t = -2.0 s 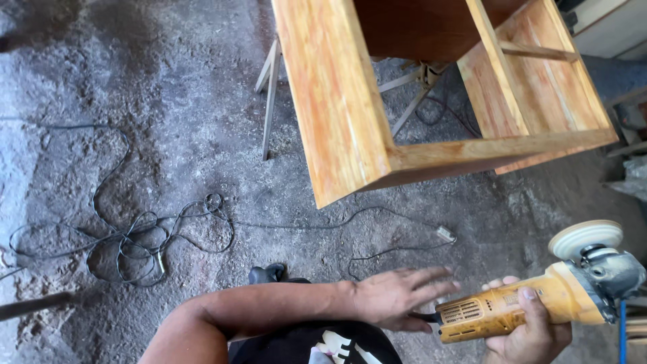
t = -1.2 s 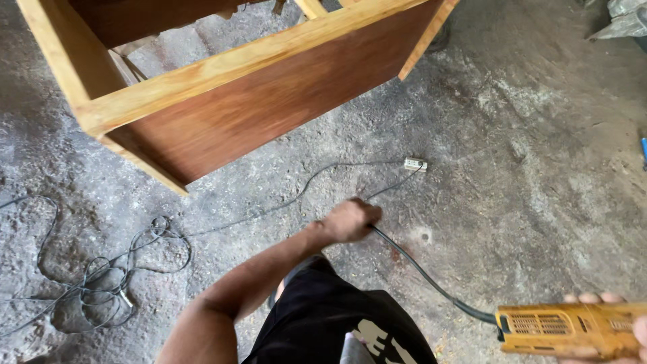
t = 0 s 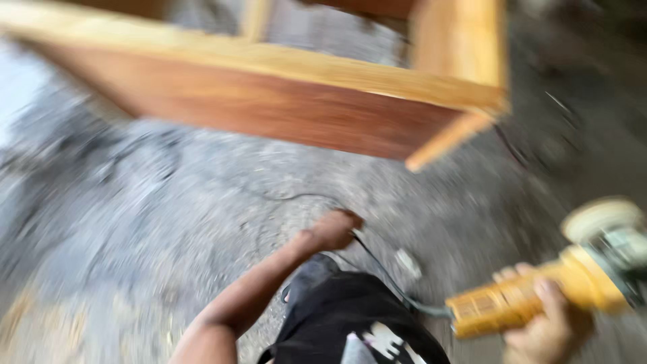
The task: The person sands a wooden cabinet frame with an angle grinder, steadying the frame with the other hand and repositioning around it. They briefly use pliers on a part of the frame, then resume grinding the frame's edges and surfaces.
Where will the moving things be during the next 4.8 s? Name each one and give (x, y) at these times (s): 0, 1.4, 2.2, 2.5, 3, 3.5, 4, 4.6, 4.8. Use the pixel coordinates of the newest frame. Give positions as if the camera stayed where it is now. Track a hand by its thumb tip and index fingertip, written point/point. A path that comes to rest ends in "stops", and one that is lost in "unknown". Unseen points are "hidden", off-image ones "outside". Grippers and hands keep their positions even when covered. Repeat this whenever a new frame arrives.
yellow angle grinder: (556, 288) (415, 282) (428, 265) (468, 352) outside outside outside (569, 320) (571, 322)
black grinder power cord: (359, 241) (324, 243) stops
left hand: (350, 234)/(361, 227) outside outside outside outside outside outside outside/(512, 358) outside/(502, 350)
right hand: (538, 275)/(546, 258) (402, 304)/(395, 294) (412, 279)/(402, 273) outside/(445, 334) outside outside outside (557, 341)/(548, 301) (569, 363)/(552, 312)

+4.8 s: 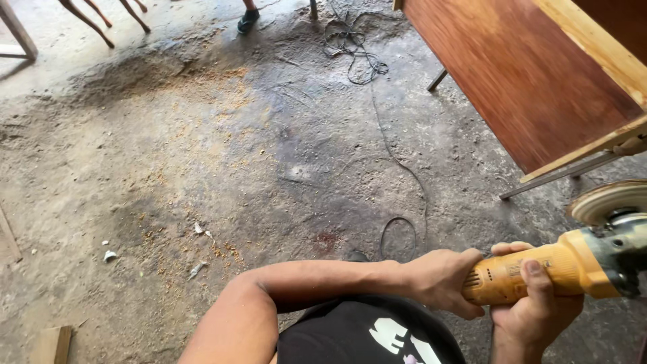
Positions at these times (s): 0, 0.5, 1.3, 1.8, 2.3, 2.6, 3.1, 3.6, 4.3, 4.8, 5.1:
yellow angle grinder: (561, 268) (603, 267) outside outside outside outside outside outside outside outside outside
left hand: (477, 316)/(473, 273) (513, 305)/(519, 268) (618, 228)/(598, 207) (566, 128)/(565, 124) (558, 113)/(583, 112) (561, 127)/(573, 116) (596, 207)/(609, 186) (623, 282)/outside (633, 282)/outside (617, 283)/outside (584, 294)/(622, 302)
right hand: (528, 264)/(556, 241) (577, 261)/(592, 253) outside outside outside outside outside outside outside outside outside

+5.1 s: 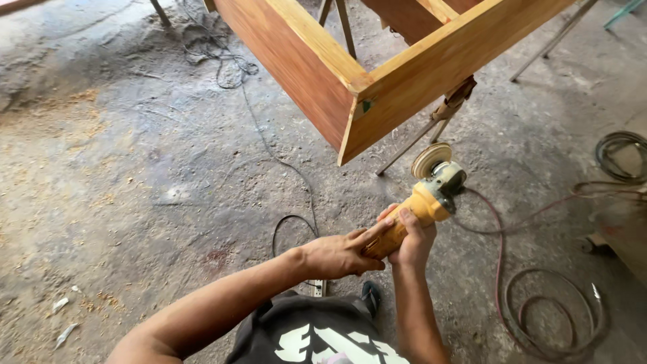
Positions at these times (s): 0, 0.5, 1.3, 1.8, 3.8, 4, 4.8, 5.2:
yellow angle grinder: (417, 209) (441, 228) (446, 204) (436, 191) (377, 204) (362, 188) (350, 169) (351, 165)
left hand: (362, 270)/(386, 270) (381, 283)/(410, 284) (391, 264)/(418, 267) (384, 254)/(412, 253) unknown
right hand: (405, 212)/(403, 205) (429, 228)/(428, 222) (436, 205)/(436, 197) (423, 193)/(423, 186) (370, 201)/(367, 196) (357, 184)/(352, 178) (341, 166)/(335, 159) (341, 164)/(338, 156)

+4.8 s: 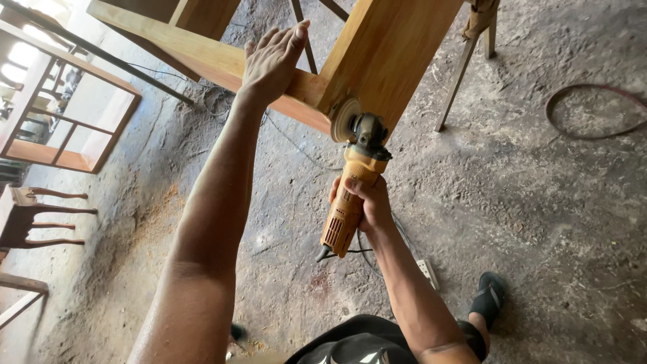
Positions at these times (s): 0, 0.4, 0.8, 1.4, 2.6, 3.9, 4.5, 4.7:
yellow angle grinder: (359, 177) (358, 173) (361, 170) (365, 164) (366, 154) (362, 172) (355, 185) (347, 178)
right hand: (344, 183)/(340, 173) (343, 180)/(341, 168) (349, 174)/(345, 169) (358, 166)/(349, 163) (356, 156)/(351, 147) (353, 172)/(349, 166) (344, 188)/(341, 180) (337, 187)/(333, 179)

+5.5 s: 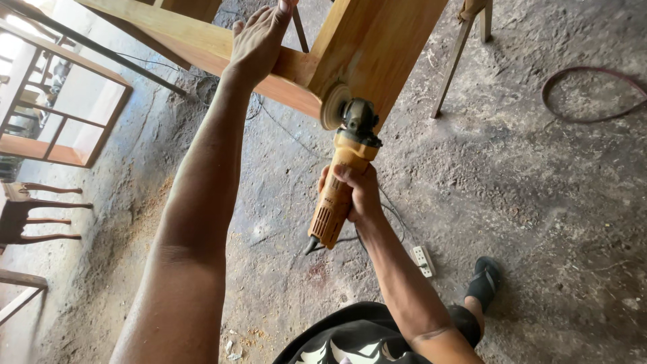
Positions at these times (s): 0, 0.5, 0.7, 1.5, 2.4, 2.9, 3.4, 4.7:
yellow angle grinder: (348, 162) (342, 160) (338, 160) (360, 141) (351, 151) (348, 152) (351, 149) (357, 147)
right hand: (333, 169)/(329, 162) (331, 166)/(329, 156) (322, 170)/(321, 155) (347, 144)/(346, 136) (338, 159)/(335, 150) (335, 162)/(334, 151) (337, 157)/(336, 145) (347, 153)/(342, 149)

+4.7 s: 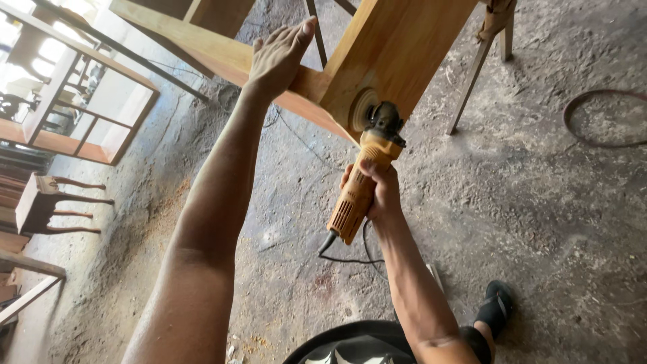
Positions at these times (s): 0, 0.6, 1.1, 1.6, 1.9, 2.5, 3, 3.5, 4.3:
yellow angle grinder: (371, 160) (365, 174) (351, 174) (370, 167) (360, 165) (369, 162) (368, 171) (362, 143) (370, 168)
right hand: (361, 165)/(356, 161) (353, 179)/(348, 173) (335, 182)/(335, 169) (361, 168)/(359, 161) (350, 173)/(348, 162) (359, 166)/(357, 159) (357, 175)/(355, 167) (350, 150)/(349, 143) (357, 172)/(355, 166)

